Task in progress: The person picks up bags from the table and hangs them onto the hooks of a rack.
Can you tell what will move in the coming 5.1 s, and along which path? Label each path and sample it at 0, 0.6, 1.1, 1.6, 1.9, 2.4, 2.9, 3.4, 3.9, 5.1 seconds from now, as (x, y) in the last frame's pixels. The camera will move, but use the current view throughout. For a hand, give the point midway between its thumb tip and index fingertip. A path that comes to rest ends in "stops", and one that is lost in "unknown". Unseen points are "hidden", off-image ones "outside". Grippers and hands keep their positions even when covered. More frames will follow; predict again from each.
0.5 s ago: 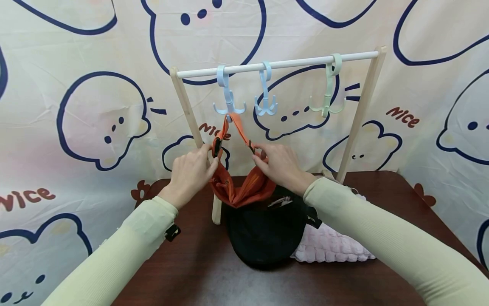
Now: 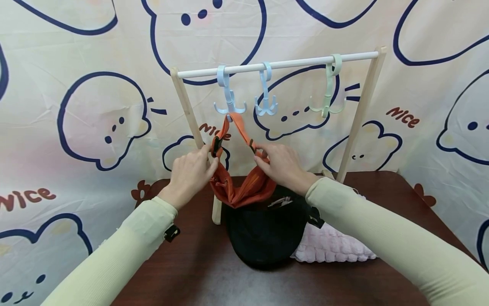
left hand: (209, 154) (210, 158) (211, 160) (214, 166) (215, 168) (217, 173) (220, 181) (224, 188) (227, 195) (231, 209)
right hand: (249, 154) (254, 156) (258, 158) (263, 163) (267, 166) (272, 172) (276, 181) (281, 186) (284, 188) (286, 202)

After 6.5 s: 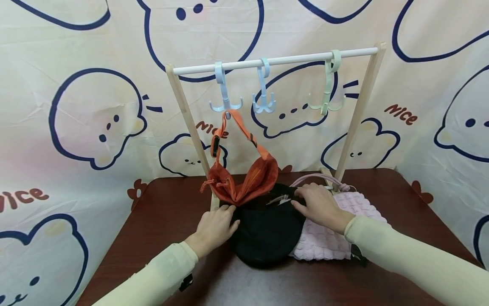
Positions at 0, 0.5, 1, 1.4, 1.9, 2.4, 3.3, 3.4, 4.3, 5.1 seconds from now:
black crescent shoulder bag: (266, 235) (266, 235) (266, 235) (265, 235) (266, 238) (267, 252) (266, 255) (266, 256) (266, 256) (266, 261)
right hand: (289, 199) (290, 194) (290, 194) (289, 195) (291, 201) (291, 211) (285, 198) (285, 198) (288, 205) (291, 205)

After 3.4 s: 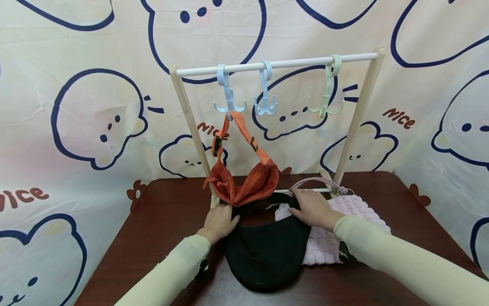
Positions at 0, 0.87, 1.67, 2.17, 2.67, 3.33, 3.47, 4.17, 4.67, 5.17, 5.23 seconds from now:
black crescent shoulder bag: (267, 257) (266, 257) (266, 262) (265, 265) (266, 266) stops
right hand: (285, 199) (288, 206) (291, 206) (290, 205) (291, 205) (296, 209) stops

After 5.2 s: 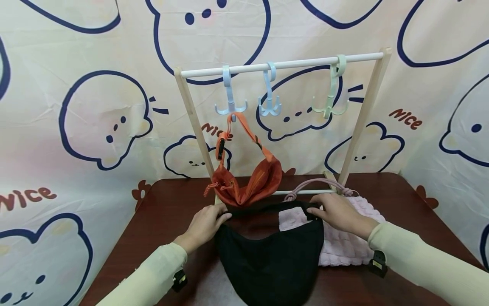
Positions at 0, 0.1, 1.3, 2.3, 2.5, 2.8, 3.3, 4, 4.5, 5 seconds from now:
black crescent shoulder bag: (271, 270) (271, 270) (272, 271) (273, 271) (273, 271) (273, 271) (273, 270) (272, 268) (271, 264) (271, 258)
left hand: (225, 216) (225, 216) (225, 215) (227, 214) (227, 214) (226, 212) (225, 210) (223, 208) (222, 205) (221, 202)
right hand: (303, 209) (303, 209) (305, 208) (305, 208) (305, 208) (305, 207) (306, 205) (305, 202) (306, 199) (305, 192)

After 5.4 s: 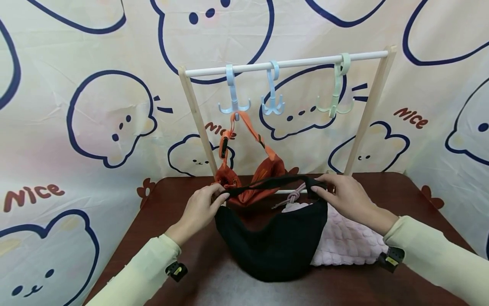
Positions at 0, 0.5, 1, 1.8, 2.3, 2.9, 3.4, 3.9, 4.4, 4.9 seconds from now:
black crescent shoulder bag: (272, 250) (272, 241) (274, 235) (274, 224) (274, 215) (274, 208) (273, 200) (274, 194) (274, 186) (273, 181)
left hand: (223, 197) (223, 193) (223, 188) (221, 180) (221, 173) (219, 163) (218, 154) (218, 145) (214, 136) (213, 126)
right hand: (308, 186) (309, 182) (311, 178) (313, 169) (314, 163) (315, 154) (316, 144) (317, 135) (316, 125) (317, 118)

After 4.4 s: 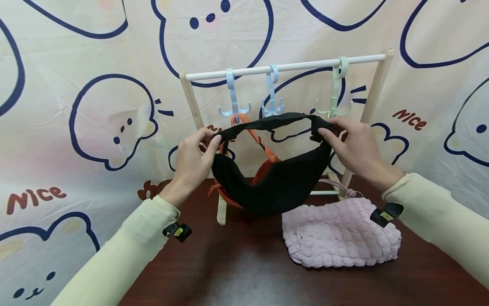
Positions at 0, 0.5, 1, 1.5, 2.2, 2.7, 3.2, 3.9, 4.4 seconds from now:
black crescent shoulder bag: (274, 187) (273, 183) (271, 176) (271, 172) (270, 168) (270, 170) (270, 175) (271, 180) (270, 185)
left hand: (215, 138) (213, 129) (213, 117) (214, 111) (217, 107) (220, 109) (222, 115) (225, 123) (225, 126)
right hand: (316, 127) (316, 120) (317, 111) (314, 108) (311, 110) (309, 115) (307, 123) stops

